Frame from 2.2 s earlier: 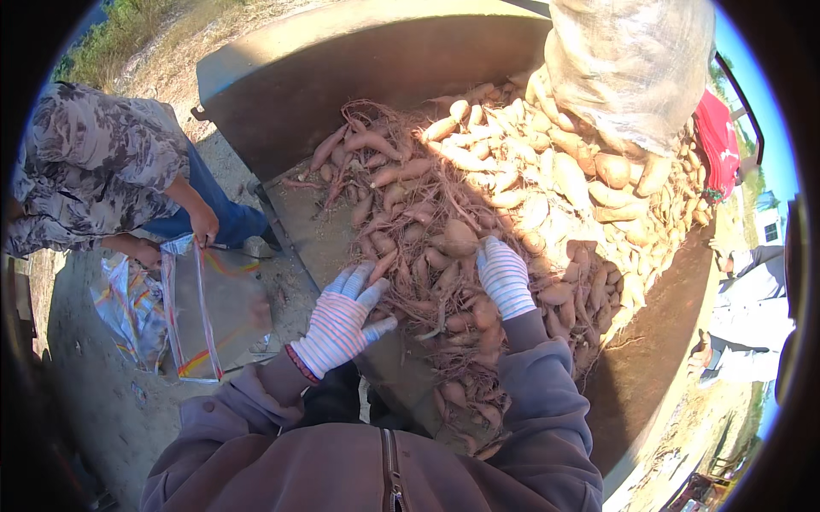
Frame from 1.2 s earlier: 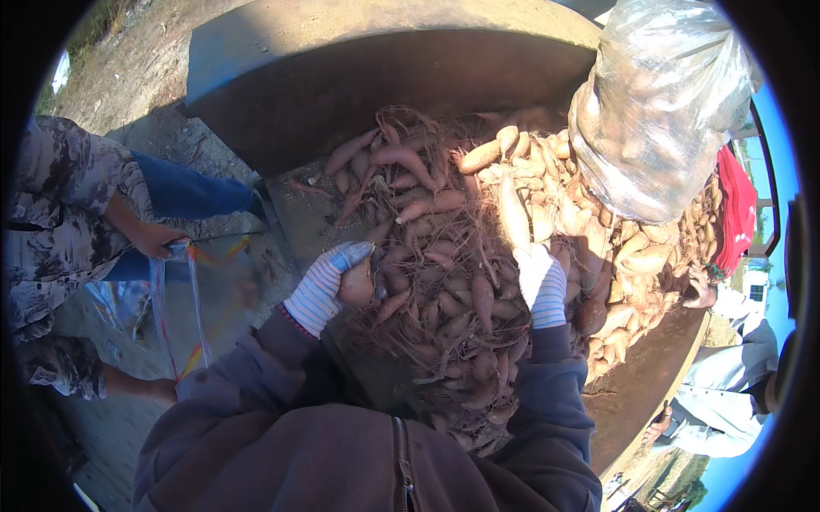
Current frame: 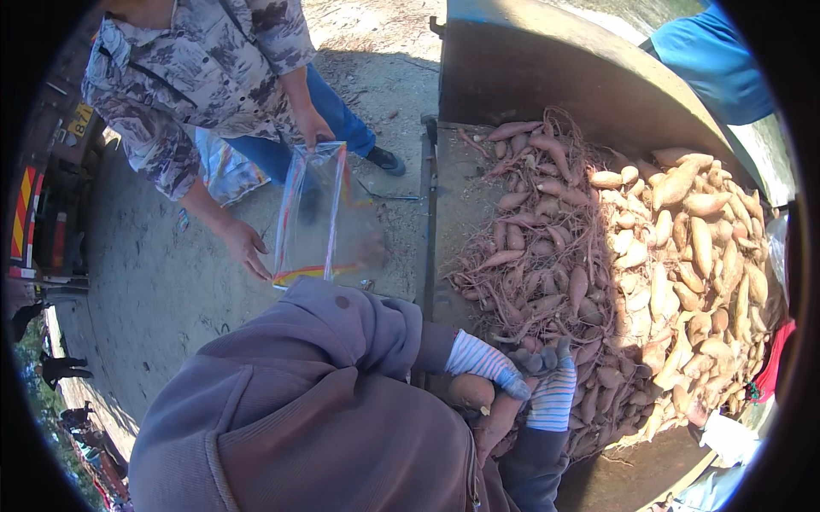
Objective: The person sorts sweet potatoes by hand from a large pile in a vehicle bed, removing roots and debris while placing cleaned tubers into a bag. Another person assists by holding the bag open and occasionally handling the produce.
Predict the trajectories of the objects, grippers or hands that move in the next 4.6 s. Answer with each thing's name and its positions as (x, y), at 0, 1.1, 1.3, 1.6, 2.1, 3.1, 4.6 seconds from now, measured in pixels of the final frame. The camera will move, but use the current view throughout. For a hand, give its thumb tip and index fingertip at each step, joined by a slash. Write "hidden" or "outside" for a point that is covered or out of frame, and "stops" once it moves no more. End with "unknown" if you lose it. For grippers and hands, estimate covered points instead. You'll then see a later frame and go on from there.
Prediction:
small oval sweet potato: hidden (629, 338) (570, 353) (545, 331) hidden hidden hidden
sweet potato with a cut tip: hidden hidden hidden hidden (577, 384) (501, 379) (517, 379)
plump reddish sweet potato: hidden (666, 355) (666, 355) (666, 355) (625, 417) hidden hidden
left hand: (532, 354)/(538, 375) (495, 274)/(495, 244) (564, 380)/(578, 333) (546, 352)/(547, 315) (581, 386)/(598, 367) (504, 382)/(505, 354) (538, 361)/(539, 365)
right hand: (568, 339)/(548, 353) (639, 338)/(639, 331) (587, 358)/(593, 348) (601, 380)/(620, 370) (631, 423)/(627, 397) (480, 408)/(485, 391) (591, 377)/(610, 374)

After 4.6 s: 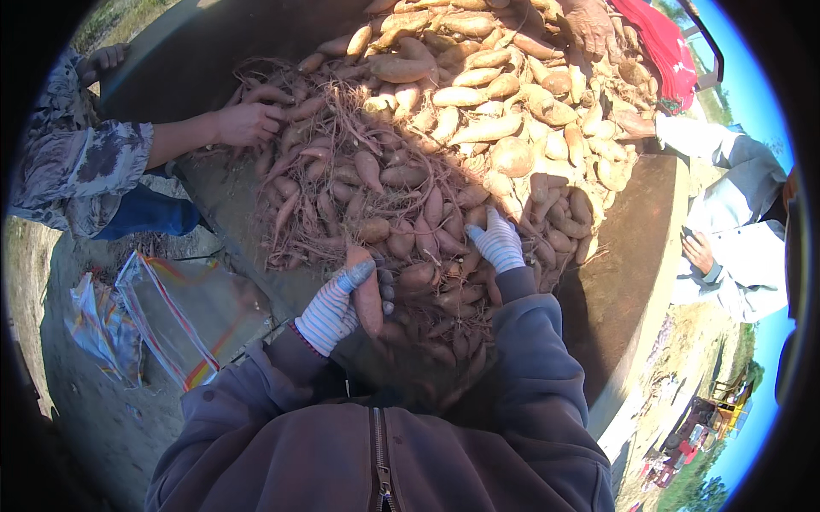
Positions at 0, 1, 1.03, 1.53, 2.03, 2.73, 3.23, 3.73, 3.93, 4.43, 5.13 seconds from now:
sweet potato with a cut tip: (365, 292) (165, 319) (151, 330) hidden hidden hidden hidden hidden hidden hidden hidden
plump orange sweet potato: hidden (189, 305) (170, 315) hidden hidden hidden hidden hidden hidden hidden hidden
sweet potato with a thin tail: hidden hidden hidden (474, 289) (390, 286) (397, 270) (311, 247) (360, 309) (332, 335) (315, 354) (215, 374)
small tapered sweet potato: hidden hidden hidden hidden hidden (426, 262) (345, 233) (385, 307) (355, 315) (289, 332) (218, 348)
long curved sweet potato: hidden hidden hidden hidden hidden hidden hidden (409, 289) (386, 318) (354, 336) (214, 328)
left hand: (361, 260)/(379, 261) (145, 302)/(184, 281) (128, 315)/(163, 290) (363, 305)/(347, 260) (397, 279)/(403, 263) (377, 232)/(407, 238) (280, 209)/(331, 199) (364, 284)/(394, 269) (344, 313)/(384, 293) (312, 318)/(340, 313) (179, 347)/(199, 317)
right hand: (468, 224)/(489, 206) (485, 218)/(483, 194) (492, 220)/(494, 196) (507, 252)/(498, 252) (460, 243)/(478, 227) (432, 288)/(445, 259) (481, 263)/(486, 263) (444, 332)/(438, 316) (429, 345)/(416, 344) (391, 380)/(411, 371) (435, 319)/(439, 310)

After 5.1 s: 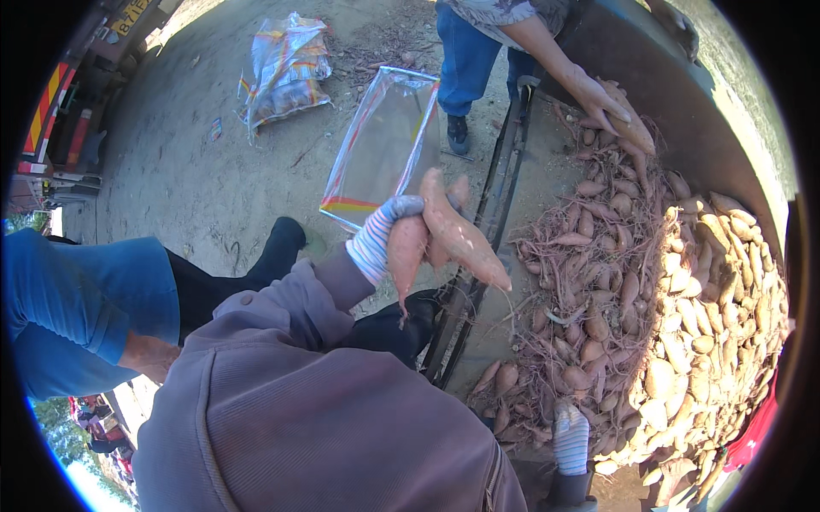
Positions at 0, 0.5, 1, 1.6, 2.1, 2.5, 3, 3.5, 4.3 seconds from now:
pointed orange sweet potato: hidden hidden (604, 381) (604, 258) (624, 332) (616, 367) (441, 161) (361, 179) hidden
tapered pink sweet potato: hidden hidden hidden hidden (612, 363) (595, 383) (444, 195) hidden hidden
left hand: (414, 200)/(453, 206) (391, 172)/(385, 160) (598, 359)/(619, 330) (603, 243)/(605, 269) (635, 312)/(622, 337) (633, 358)/(603, 367) (441, 136)/(471, 166) (374, 160)/(369, 171) (615, 392)/(600, 392)
right hand: (554, 409)/(557, 406) (622, 315)/(630, 301) (622, 395)/(625, 393) (602, 283)/(615, 290) (587, 383)/(582, 375) (539, 399)/(542, 397) (612, 426)/(616, 434) (598, 450)/(610, 443) (626, 417)/(633, 428)

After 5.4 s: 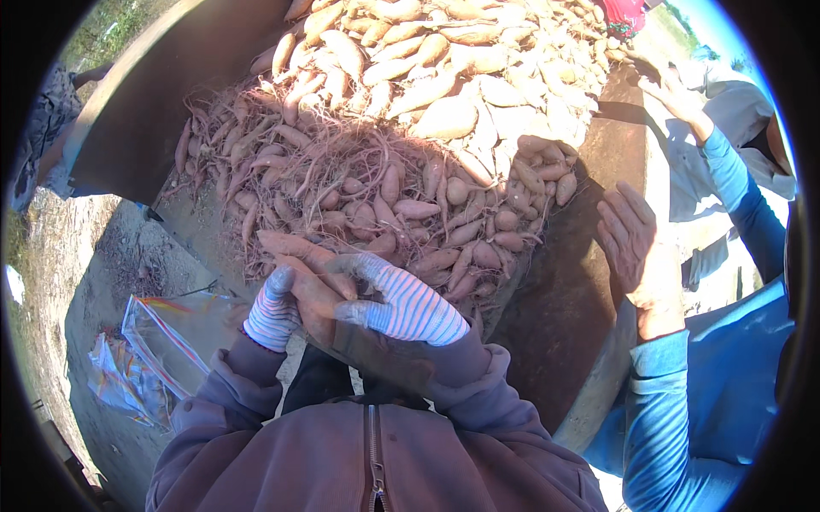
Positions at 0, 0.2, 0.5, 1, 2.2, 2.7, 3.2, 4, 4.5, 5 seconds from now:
thick oval sweet potato: (316, 320) (227, 365) (181, 397) hidden hidden hidden hidden hidden hidden hidden
slender sweet potato: (305, 253) (194, 322) (160, 381) hidden hidden hidden hidden hidden hidden hidden
oblong sweet potato: (311, 288) (213, 339) hidden hidden hidden hidden hidden hidden hidden hidden
teardrop-shaped sweet potato: hidden hidden hidden hidden (409, 232) (375, 237) (371, 273) (364, 338) (361, 360) (182, 366)
spindle-shaped orange sweet potato: hidden hidden hidden hidden hidden hidden (427, 286) (392, 312) (391, 342) (168, 337)
small reddish sweet potato: hidden hidden hidden hidden hidden hidden hidden (454, 327) (410, 330) (187, 347)
left hand: (274, 280)/(324, 264) (167, 340)/(197, 317) (155, 376)/(155, 374) (393, 269)/(386, 231) (397, 195)/(417, 212) (373, 188)/(394, 202) (434, 313)/(437, 290) (389, 302)/(410, 307) (383, 322)/(402, 336) (146, 353)/(162, 348)
right hand: (341, 310)/(335, 260) (418, 259)/(416, 233) (486, 236)/(492, 224) (448, 247)/(463, 232) (401, 263)/(406, 259) (521, 250)/(543, 240) (426, 279)/(440, 273) (453, 298)/(472, 292) (414, 283)/(416, 281) (479, 316)/(504, 305)

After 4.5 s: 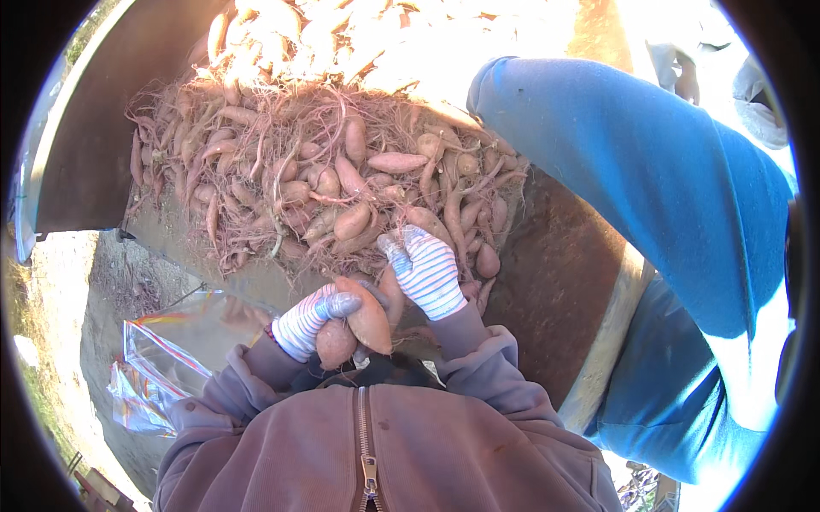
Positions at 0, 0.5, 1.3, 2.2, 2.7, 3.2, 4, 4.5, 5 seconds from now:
teardrop-shaped sweet potato: (336, 343) (185, 379) hidden hidden hidden hidden hidden hidden hidden
spindle-shaped orange sweet potato: (365, 316) (166, 355) hidden hidden hidden hidden hidden hidden hidden
small reddish sweet potato: (391, 294) (185, 360) hidden hidden hidden hidden hidden hidden hidden
short oval sweet potato: hidden hidden (495, 250) (245, 315) hidden hidden hidden hidden hidden
plump pink sweet potato: hidden hidden hidden (278, 311) (223, 415) hidden hidden hidden hidden
small oblong sweet potato: hidden hidden hidden hidden (510, 266) (319, 288) hidden hidden hidden
narrow pink sweet potato: hidden hidden hidden hidden hidden hidden (395, 234) (388, 245) (390, 253)
left hand: (348, 298)/(379, 306) (149, 378)/(164, 367) (232, 300)/(236, 287) (215, 323)/(258, 282) (207, 414)/(211, 407) (298, 277)/(309, 259) (393, 287)/(401, 252) (393, 271)/(386, 259) (392, 271)/(384, 238)
right hand: (384, 242)/(388, 238) (473, 260)/(498, 245) (485, 221)/(498, 215) (483, 267)/(487, 274) (500, 252)/(487, 267) (341, 310)/(347, 284) (462, 256)/(475, 224) (438, 228)/(445, 206) (394, 176)/(406, 149)

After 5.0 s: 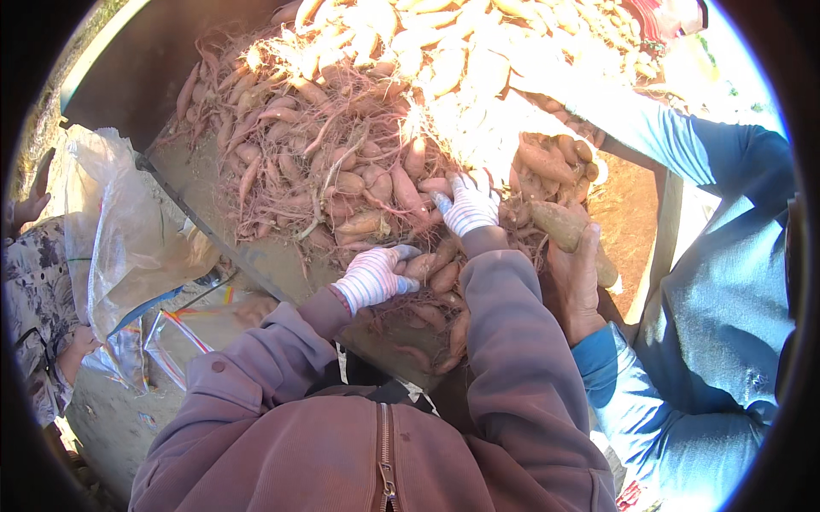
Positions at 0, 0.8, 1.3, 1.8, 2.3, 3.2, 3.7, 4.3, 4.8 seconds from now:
narrow pink sweet potato: (418, 269) (315, 300) (293, 302) (315, 287) (190, 402) hidden hidden hidden hidden
fat sweet potato with rootlets: hidden (351, 274) (325, 272) (347, 250) (177, 357) hidden hidden hidden hidden
long tan sweet potato: hidden hidden (489, 138) (388, 208) (163, 335) hidden hidden hidden hidden
left hand: (417, 287)/(415, 253) (297, 252)/(361, 250) (288, 250)/(347, 248) (312, 239)/(352, 236) (153, 372)/(169, 332) (318, 284)/(315, 255) (304, 143)/(302, 129) (393, 179)/(391, 147) (283, 189)/(278, 183)
right hand: (438, 200)/(455, 178) (474, 166)/(498, 148) (479, 201)/(502, 197) (405, 255)/(416, 220) (407, 279)/(406, 251) (462, 213)/(467, 203) (388, 203)/(400, 168) (453, 212)/(467, 186) (369, 190)/(385, 168)

